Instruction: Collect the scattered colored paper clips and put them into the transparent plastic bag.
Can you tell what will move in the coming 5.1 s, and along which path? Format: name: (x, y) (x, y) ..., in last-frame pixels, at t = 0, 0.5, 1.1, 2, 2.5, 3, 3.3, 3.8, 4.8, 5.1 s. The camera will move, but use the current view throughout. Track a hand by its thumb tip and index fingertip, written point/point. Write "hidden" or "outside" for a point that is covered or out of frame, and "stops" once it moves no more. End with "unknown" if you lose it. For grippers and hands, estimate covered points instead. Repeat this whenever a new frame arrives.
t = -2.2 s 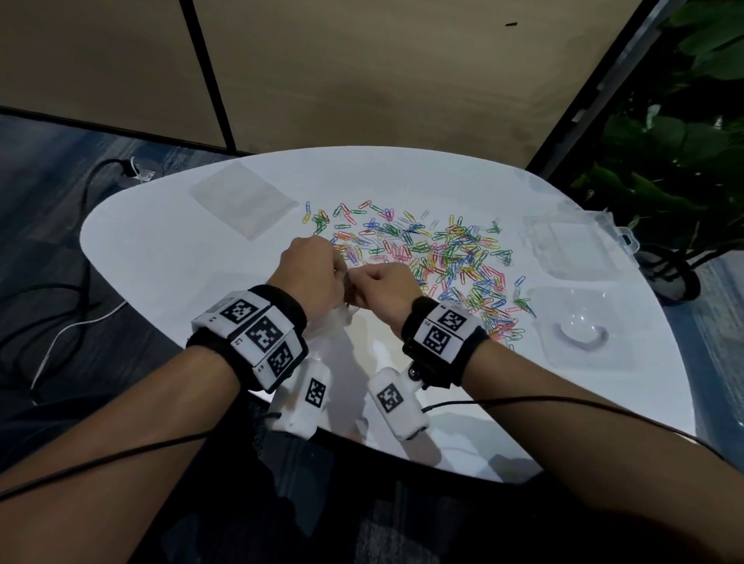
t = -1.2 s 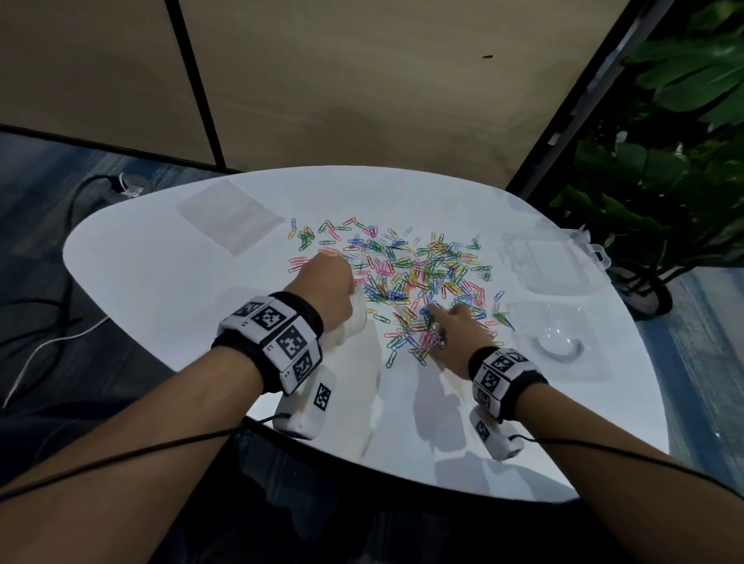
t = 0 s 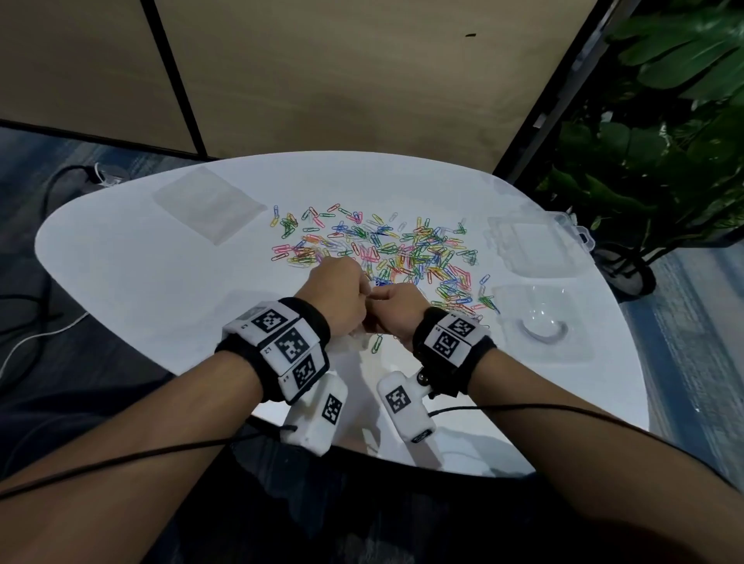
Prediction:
transparent plastic bag: (349, 344) (338, 335) (332, 317) (324, 318) (314, 336) (321, 316) (317, 315) (308, 314) (308, 334) (307, 307)
left hand: (358, 296)/(370, 294) (342, 299)/(359, 293) (315, 281)/(336, 282) (304, 285)/(320, 298) (319, 285)/(335, 290) (305, 278)/(321, 281) (297, 280)/(317, 281) (284, 280)/(303, 284) (309, 289)/(323, 300) (288, 276)/(307, 274)
right hand: (362, 311)/(354, 316) (364, 315)/(356, 325) (447, 368)/(460, 335) (419, 292)/(418, 290) (350, 306)/(331, 304) (415, 325)/(423, 295) (401, 363)/(430, 320) (384, 311)/(382, 305) (336, 304)/(327, 300) (361, 283)/(342, 280)

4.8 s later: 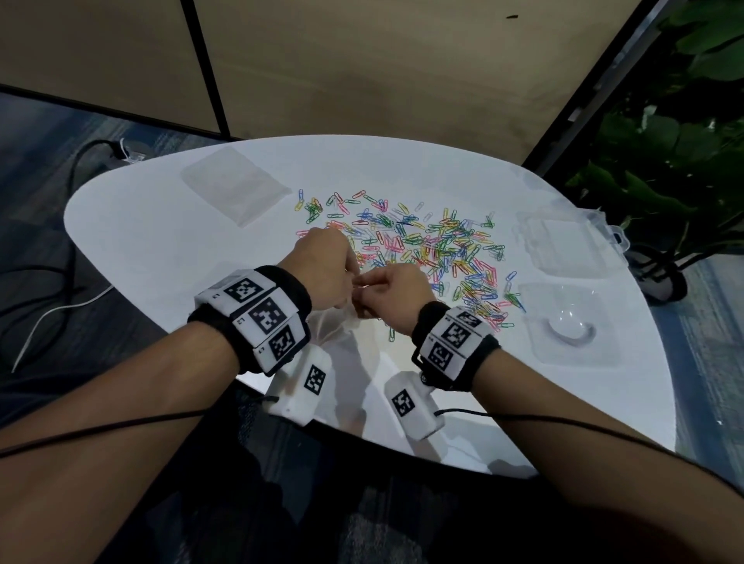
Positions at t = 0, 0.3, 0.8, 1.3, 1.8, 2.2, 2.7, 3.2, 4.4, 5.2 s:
transparent plastic bag: (335, 322) (334, 295) (330, 296) (333, 301) (342, 305) (335, 302) (334, 297) (335, 301) (362, 313) (361, 299)
left hand: (337, 276)/(352, 289) (316, 262)/(335, 261) (319, 258)/(332, 261) (322, 262)/(332, 267) (340, 265)/(351, 264) (330, 259)/(348, 258) (325, 256)/(337, 256) (328, 262)/(329, 265) (374, 270)/(377, 276) (359, 257)/(368, 261)
right hand: (361, 293)/(353, 288) (388, 273)/(369, 269) (410, 323)/(402, 290) (445, 298)/(434, 304) (374, 270)/(369, 260) (380, 277)/(358, 266) (418, 326)/(406, 292) (435, 298)/(433, 299) (387, 286)/(386, 274) (408, 270)/(383, 274)

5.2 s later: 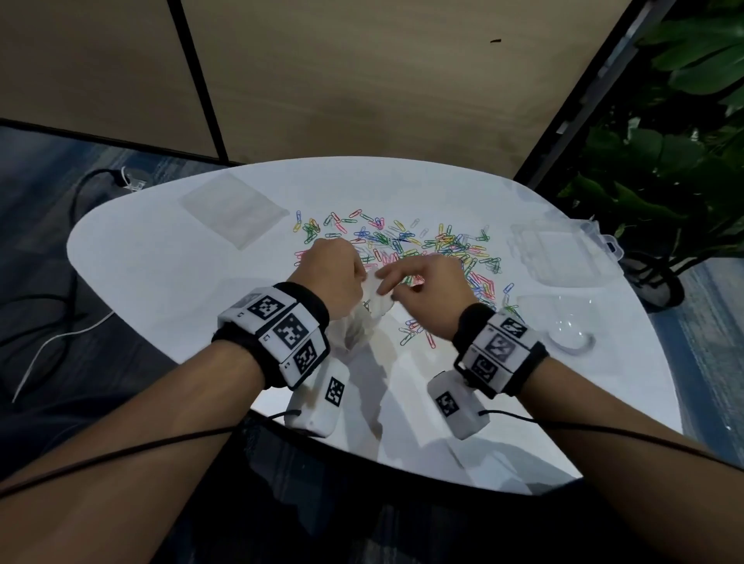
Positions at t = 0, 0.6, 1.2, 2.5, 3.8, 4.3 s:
transparent plastic bag: (360, 317) (364, 313) (371, 317) (388, 326) (371, 321) (374, 313)
left hand: (357, 276)/(366, 280) (356, 276)/(365, 281) (365, 286)/(372, 290) (378, 278)/(384, 288) (364, 273)/(375, 284) (367, 269)/(375, 276)
right hand: (406, 287)/(381, 293) (448, 343)/(436, 311) (470, 305)/(462, 303) (480, 379)/(499, 328) (407, 269)/(404, 271) (442, 265)/(430, 257)

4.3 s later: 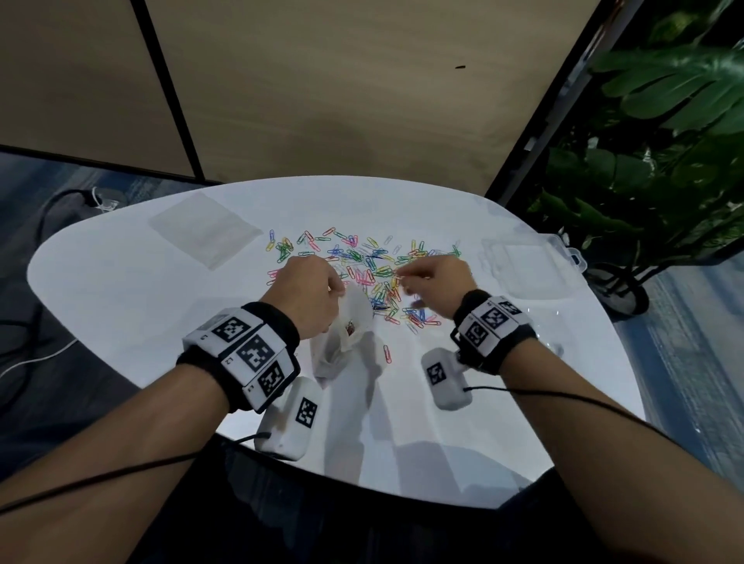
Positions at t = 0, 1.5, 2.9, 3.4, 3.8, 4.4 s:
transparent plastic bag: (343, 331) (346, 332) (337, 331) (335, 333) (340, 331) (329, 350)
left hand: (335, 289)/(343, 295) (342, 296)/(350, 298) (325, 292)/(337, 295) (321, 295)/(334, 298) (326, 294)/(339, 297) (335, 307)/(347, 312)
right hand: (410, 282)/(399, 274) (385, 282)/(380, 279) (418, 343)/(432, 317) (420, 313)/(413, 315) (395, 278)/(391, 277) (356, 317)/(340, 322)

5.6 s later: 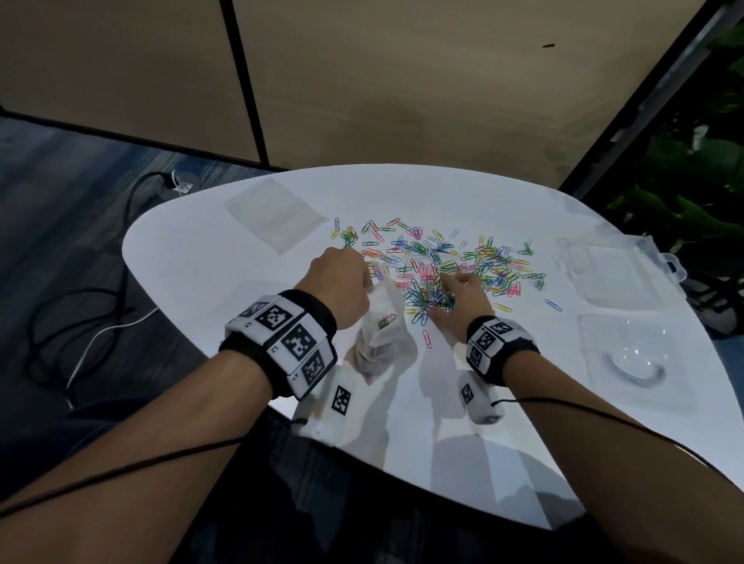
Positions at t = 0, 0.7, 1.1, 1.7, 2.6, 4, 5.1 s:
transparent plastic bag: (380, 329) (391, 329) (394, 338) (409, 327) (413, 324) (409, 317) (399, 318)
left hand: (358, 287)/(369, 289) (377, 286)/(389, 290) (398, 288)/(407, 291) (401, 281)/(414, 284) (405, 283)/(418, 285) (400, 271)/(414, 276) (386, 273)/(399, 277)
right hand: (429, 308)/(442, 277) (459, 272)/(454, 268) (411, 304)/(406, 301) (488, 273)/(474, 271) (509, 291)/(501, 290) (486, 334)/(523, 288) (462, 243)/(455, 240)

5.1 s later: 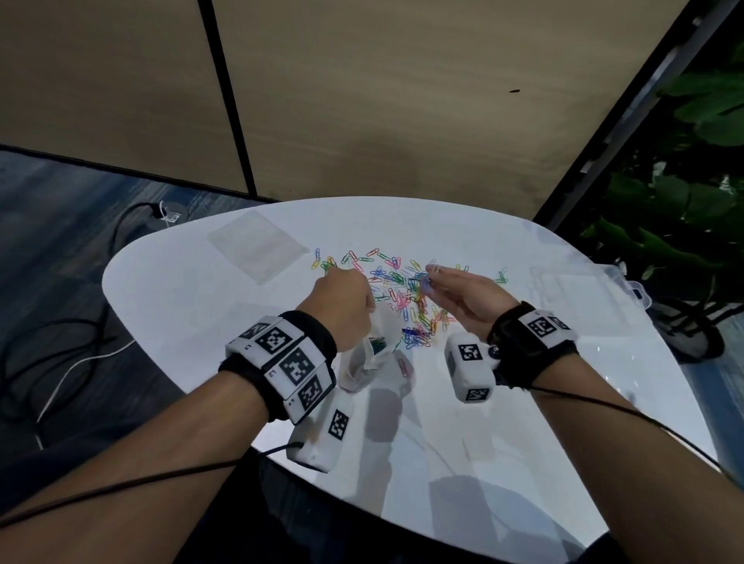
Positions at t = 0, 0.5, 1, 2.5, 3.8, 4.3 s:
left hand: (358, 305)/(371, 308) (378, 306)/(387, 308) (373, 303)/(385, 309) (363, 304)/(373, 310) (360, 300)/(373, 300) (360, 303)/(373, 302)
right hand: (433, 274)/(428, 271) (389, 319)/(386, 315) (395, 316)/(381, 311) (435, 284)/(427, 285) (485, 297)/(490, 294) (435, 318)/(432, 299)

